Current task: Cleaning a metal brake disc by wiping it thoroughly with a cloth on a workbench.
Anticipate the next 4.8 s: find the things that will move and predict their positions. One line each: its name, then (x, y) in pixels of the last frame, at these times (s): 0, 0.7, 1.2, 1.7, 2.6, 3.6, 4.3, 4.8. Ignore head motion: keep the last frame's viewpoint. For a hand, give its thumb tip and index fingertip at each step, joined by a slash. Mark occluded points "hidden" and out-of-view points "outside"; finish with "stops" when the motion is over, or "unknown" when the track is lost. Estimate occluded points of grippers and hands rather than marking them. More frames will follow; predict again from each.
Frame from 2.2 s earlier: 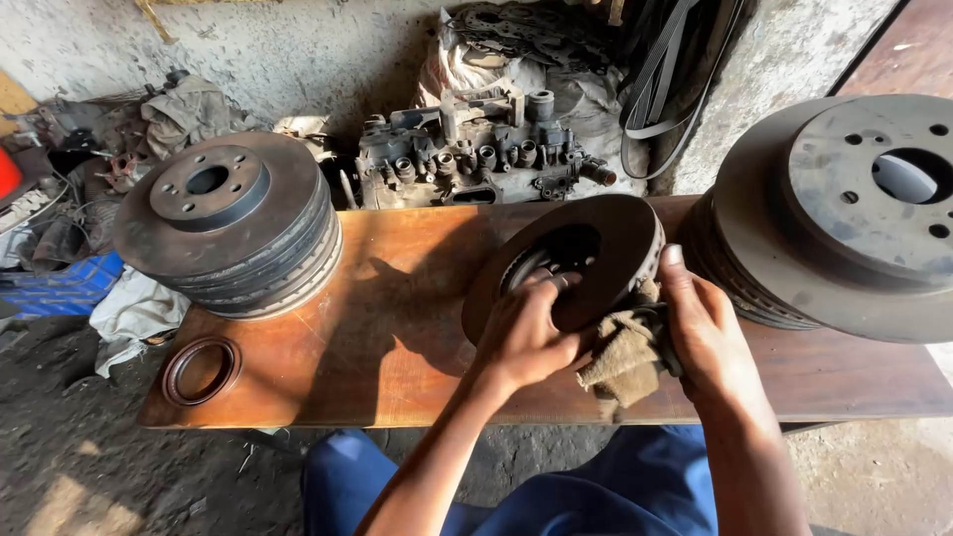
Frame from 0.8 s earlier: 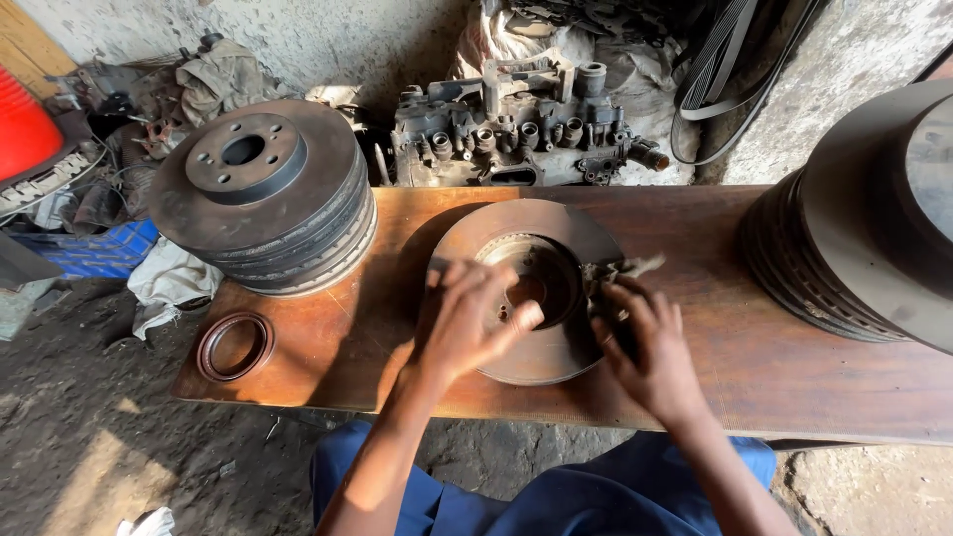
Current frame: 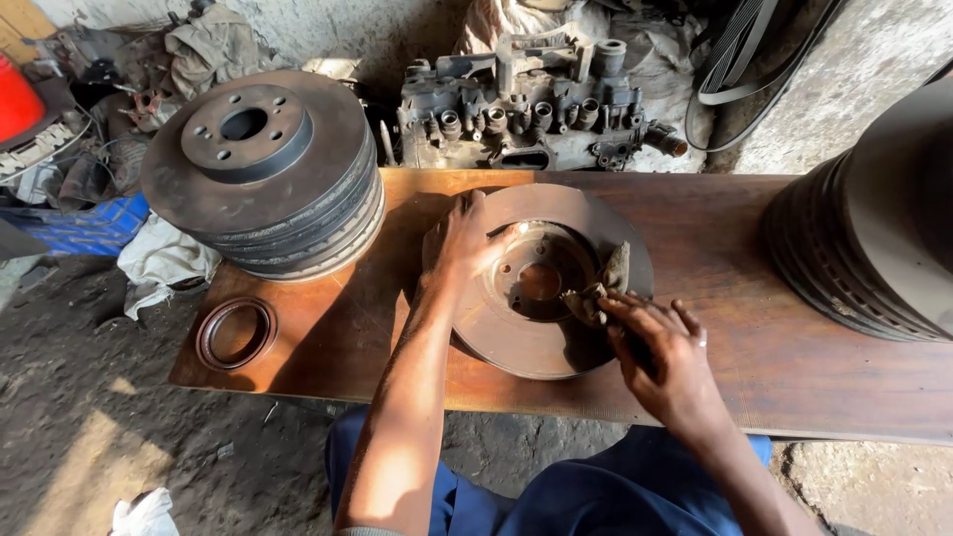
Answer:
dirty olive cloth: (608, 295) (612, 236) (693, 310) (643, 284) (624, 257) (639, 270) (632, 358) (620, 290)
left hand: (524, 227)/(476, 189) (520, 228)/(479, 194) (520, 228)/(477, 196) (521, 223)/(472, 191) (552, 212)/(506, 180) (514, 217)/(482, 196) (558, 237)/(503, 184) (553, 226)/(487, 176)
right hand: (613, 335)/(601, 301) (620, 256)/(609, 239) (666, 329)/(700, 289) (638, 320)/(628, 292) (626, 273)/(609, 256) (637, 278)/(641, 273) (624, 371)/(629, 362) (617, 304)/(613, 292)

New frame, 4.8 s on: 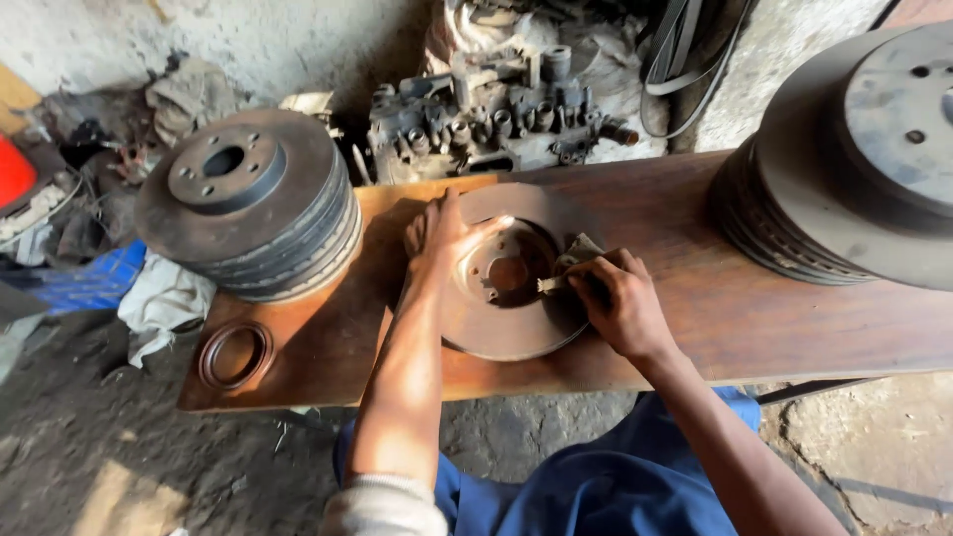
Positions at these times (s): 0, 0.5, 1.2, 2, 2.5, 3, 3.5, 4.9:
dirty olive cloth: (578, 265) (561, 206) (580, 244) (568, 289) (567, 219) (557, 203) (585, 246) (604, 257)
left hand: (510, 215)/(448, 180) (501, 230)/(439, 191) (485, 230)/(438, 187) (496, 223)/(434, 186) (486, 227)/(435, 188) (491, 215)/(433, 189) stops
right hand: (577, 278)/(572, 268) (554, 212)/(560, 201) (556, 274)/(565, 259) (555, 316)/(561, 301) (562, 225)/(573, 213) (549, 210)/(555, 200) (565, 255)/(574, 238) (542, 250)/(560, 221)

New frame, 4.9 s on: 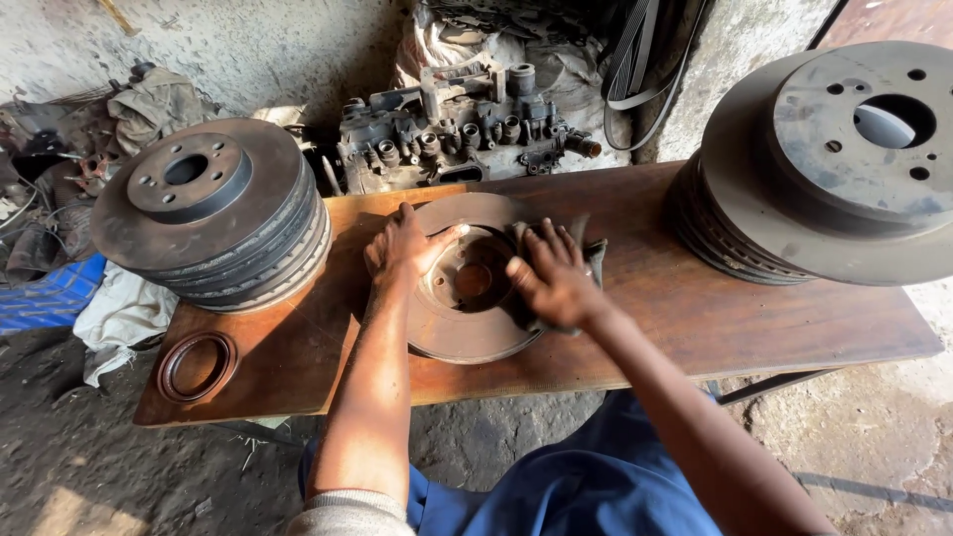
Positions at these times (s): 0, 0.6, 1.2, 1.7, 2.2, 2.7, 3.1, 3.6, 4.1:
dirty olive cloth: (566, 268) (559, 314) (567, 275) (568, 273) (568, 297) (555, 286) (545, 248) (543, 244) (563, 289)
left hand: (465, 231)/(403, 203) (457, 236)/(402, 204) (450, 240)/(402, 206) (455, 231)/(400, 206) (455, 231)/(395, 200) (431, 248)/(379, 220) (426, 247)/(379, 218) (432, 240)/(378, 221) (432, 239)/(380, 221)
right hand: (506, 262)/(524, 234) (525, 340)/(524, 299) (538, 255)/(519, 229) (537, 289)/(522, 247) (532, 366)/(515, 317) (532, 283)/(522, 246) (494, 225)/(500, 196) (486, 231)/(497, 201) (494, 307)/(510, 264)

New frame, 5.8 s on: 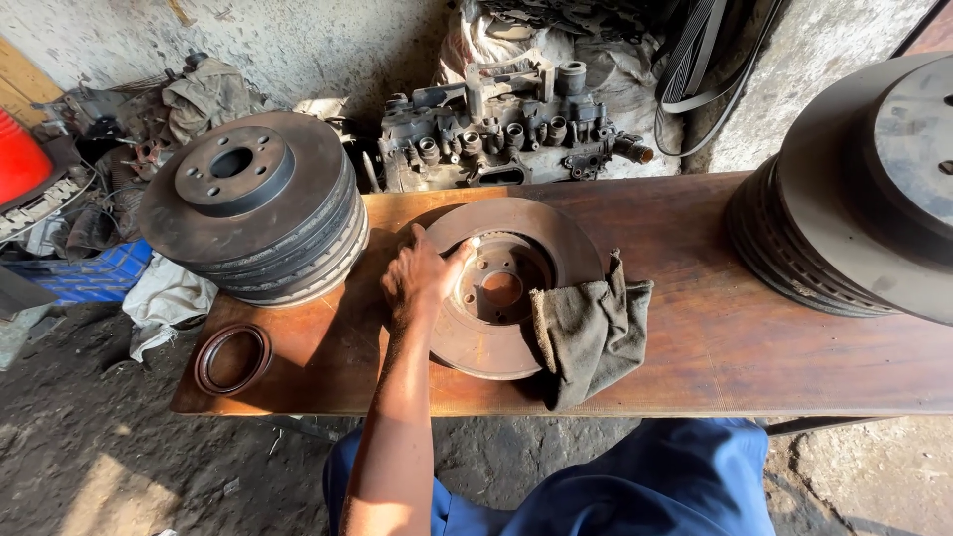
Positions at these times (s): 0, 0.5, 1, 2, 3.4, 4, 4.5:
dirty olive cloth: (590, 333) (599, 316) (601, 265) (593, 266) (590, 247) (588, 256) (593, 286)

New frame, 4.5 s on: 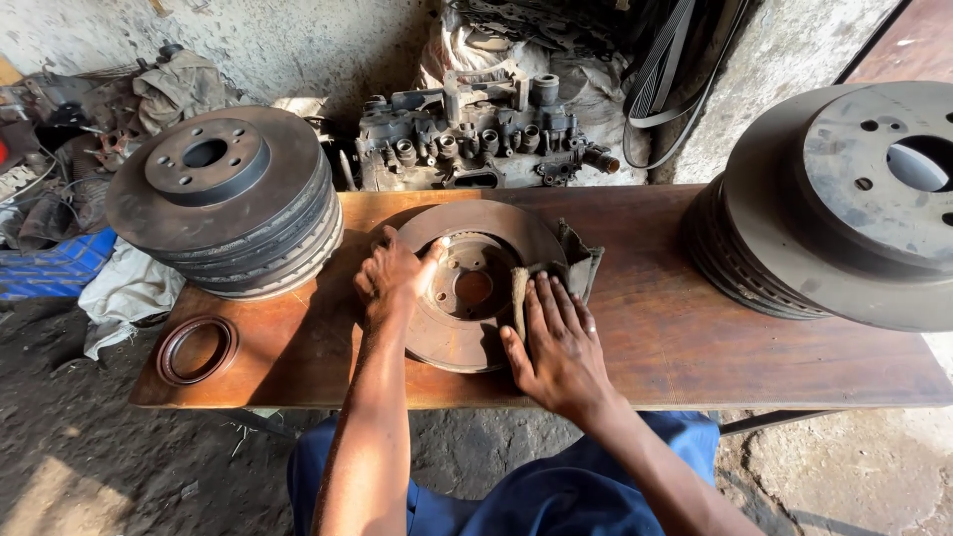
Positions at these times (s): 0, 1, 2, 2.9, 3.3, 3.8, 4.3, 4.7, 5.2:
dirty olive cloth: (557, 289) (559, 271) (543, 218) (569, 319) (581, 319) (585, 318) (606, 272) (559, 293) (548, 293)
left hand: (443, 243)/(383, 229) (438, 247)/(391, 225) (442, 244)/(388, 229) (442, 242)/(389, 230) (430, 259)/(370, 261) (419, 282)/(374, 301) (432, 248)/(380, 239) (460, 242)/(421, 211) (457, 241)/(424, 209)
right hand: (501, 332)/(530, 287) (512, 280)/(526, 246) (506, 174)/(526, 186) (542, 295)/(580, 303) (573, 317)/(591, 329) (549, 317)/(572, 327) (577, 255)/(609, 251) (514, 298)/(521, 268) (525, 292)/(527, 283)

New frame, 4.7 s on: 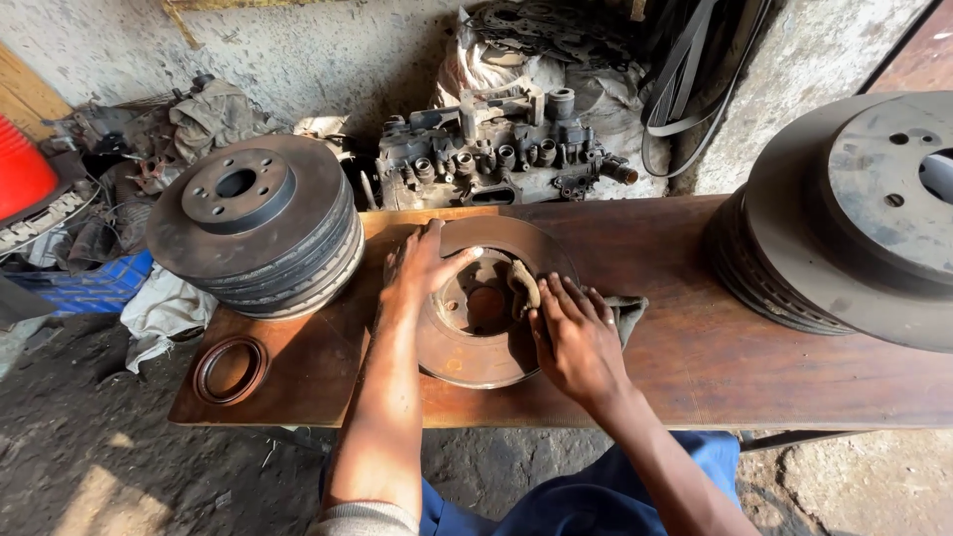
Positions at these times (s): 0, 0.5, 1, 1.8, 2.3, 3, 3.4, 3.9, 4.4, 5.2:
dirty olive cloth: (578, 310) (567, 309) (558, 254) (577, 299) (568, 315) (552, 247) (570, 280) (577, 328) (560, 271) (575, 289)
left hand: (479, 258)/(441, 228) (476, 256)/(443, 225) (476, 257)/(446, 228) (473, 259)/(440, 230) (471, 258)/(441, 230) (474, 256)/(442, 232) (467, 259)/(435, 223) (473, 251)/(431, 218) (466, 256)/(426, 228) (459, 258)/(414, 232)
right hand: (533, 315)/(540, 285) (544, 308)/(546, 299) (528, 242)/(531, 229) (540, 306)/(547, 297) (535, 329)/(541, 323) (544, 244)/(548, 233) (564, 288)/(568, 278) (549, 361)/(547, 346) (555, 272)/(557, 259) (529, 300)/(529, 291)

